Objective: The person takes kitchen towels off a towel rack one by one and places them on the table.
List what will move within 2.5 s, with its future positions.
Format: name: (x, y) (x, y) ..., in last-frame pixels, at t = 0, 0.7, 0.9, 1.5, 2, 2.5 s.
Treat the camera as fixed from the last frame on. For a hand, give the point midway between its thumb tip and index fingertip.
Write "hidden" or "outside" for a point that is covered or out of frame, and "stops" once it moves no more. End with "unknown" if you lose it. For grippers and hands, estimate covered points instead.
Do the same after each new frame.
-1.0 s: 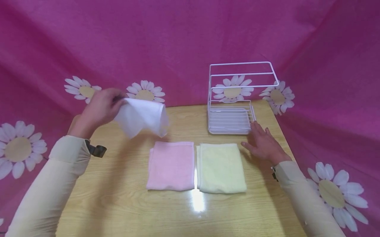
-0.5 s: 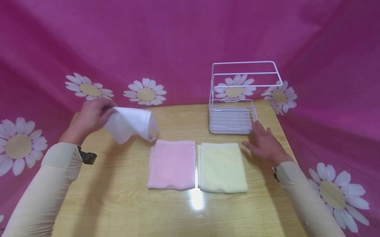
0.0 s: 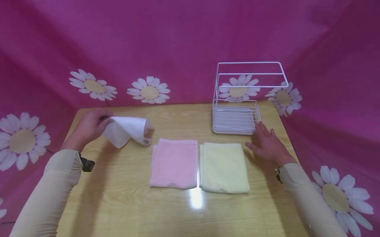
white folded towel: (128, 130) (126, 139) (129, 142) (133, 149) (131, 155) (129, 157)
left hand: (119, 118) (117, 129) (118, 134) (122, 153) (124, 166) (122, 172)

